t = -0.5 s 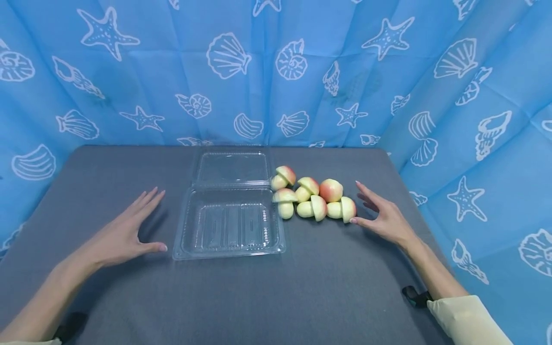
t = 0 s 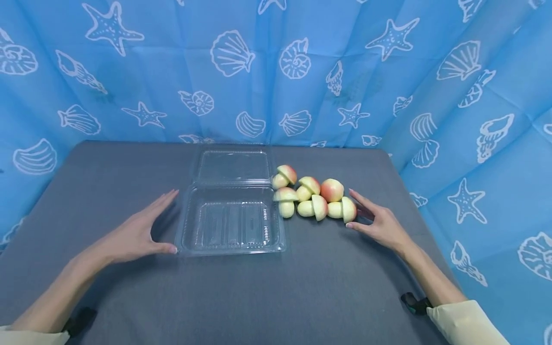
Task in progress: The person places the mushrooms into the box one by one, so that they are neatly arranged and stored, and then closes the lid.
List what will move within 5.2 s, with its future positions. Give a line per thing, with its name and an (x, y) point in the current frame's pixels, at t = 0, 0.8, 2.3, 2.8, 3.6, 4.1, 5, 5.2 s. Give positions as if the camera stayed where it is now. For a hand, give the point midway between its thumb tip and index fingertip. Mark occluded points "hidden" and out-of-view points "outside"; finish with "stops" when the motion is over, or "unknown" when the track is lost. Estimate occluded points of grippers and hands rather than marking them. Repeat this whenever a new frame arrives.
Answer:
pale yellow mushroom with reddish cap: (343, 209) (343, 208) (336, 183) (321, 181) (293, 181) (279, 186) (261, 200) (259, 203)
right hand: (353, 208) (351, 208) (345, 182) (330, 179) (303, 178) (287, 182) (269, 199) (267, 201)

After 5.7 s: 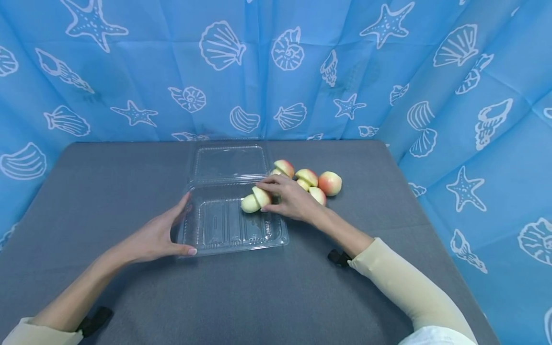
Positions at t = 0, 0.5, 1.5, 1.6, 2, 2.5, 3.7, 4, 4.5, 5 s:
pale yellow mushroom with reddish cap: (329, 183) (329, 183) (329, 183) (329, 183) (329, 183) (329, 183) (330, 181) (334, 178) (336, 170) (326, 162)
right hand: (264, 197) (269, 190) (314, 178) (318, 178) (328, 178) (337, 181) (338, 180) (342, 175) (342, 167) (332, 158)

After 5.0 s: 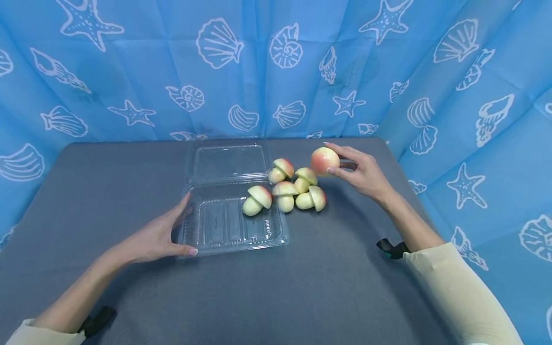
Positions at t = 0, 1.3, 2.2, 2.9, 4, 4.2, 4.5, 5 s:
pale yellow mushroom with reddish cap: (325, 161) (265, 191) (235, 208) (214, 222) (210, 231) stops
right hand: (331, 156) (271, 189) (239, 209) (214, 220) (207, 227) (209, 223) (216, 216) (240, 204)

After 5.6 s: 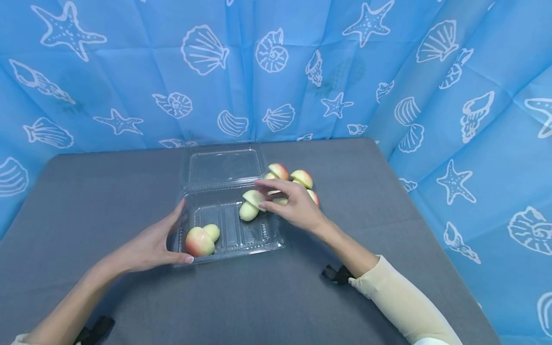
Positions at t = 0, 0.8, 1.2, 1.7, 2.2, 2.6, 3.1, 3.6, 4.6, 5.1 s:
pale yellow mushroom with reddish cap: (313, 198) (313, 198) (313, 198) (304, 203) (303, 202) (304, 200) (300, 195) (288, 193) (256, 192) (239, 196)
right hand: (263, 194) (300, 191) (315, 191) (315, 198) (311, 198) (314, 196) (311, 191) (298, 189) (265, 190) (246, 193)

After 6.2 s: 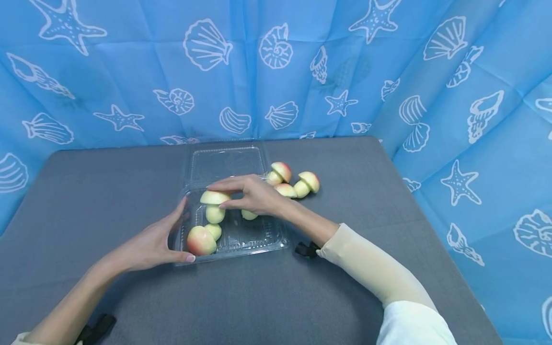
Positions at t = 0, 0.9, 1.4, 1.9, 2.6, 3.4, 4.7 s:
pale yellow mushroom with reddish cap: (216, 204) (205, 209) stops
right hand: (219, 198) (207, 202) (209, 204) (215, 197) (241, 181) (281, 168) (314, 177)

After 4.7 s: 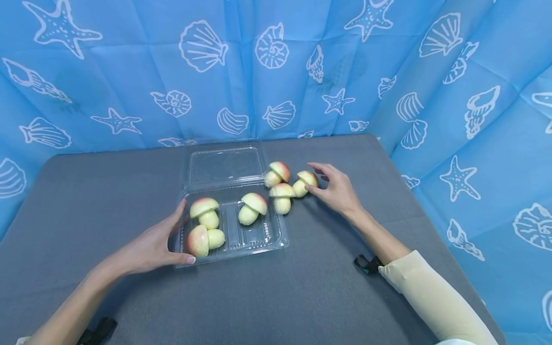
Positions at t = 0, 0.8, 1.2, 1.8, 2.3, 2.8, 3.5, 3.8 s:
pale yellow mushroom with reddish cap: (304, 183) (303, 180) (302, 179) (309, 173) (305, 171) (296, 170) (271, 179) (260, 185)
right hand: (313, 176) (304, 181) (303, 179) (311, 172) (307, 171) (298, 171) (275, 181) (265, 188)

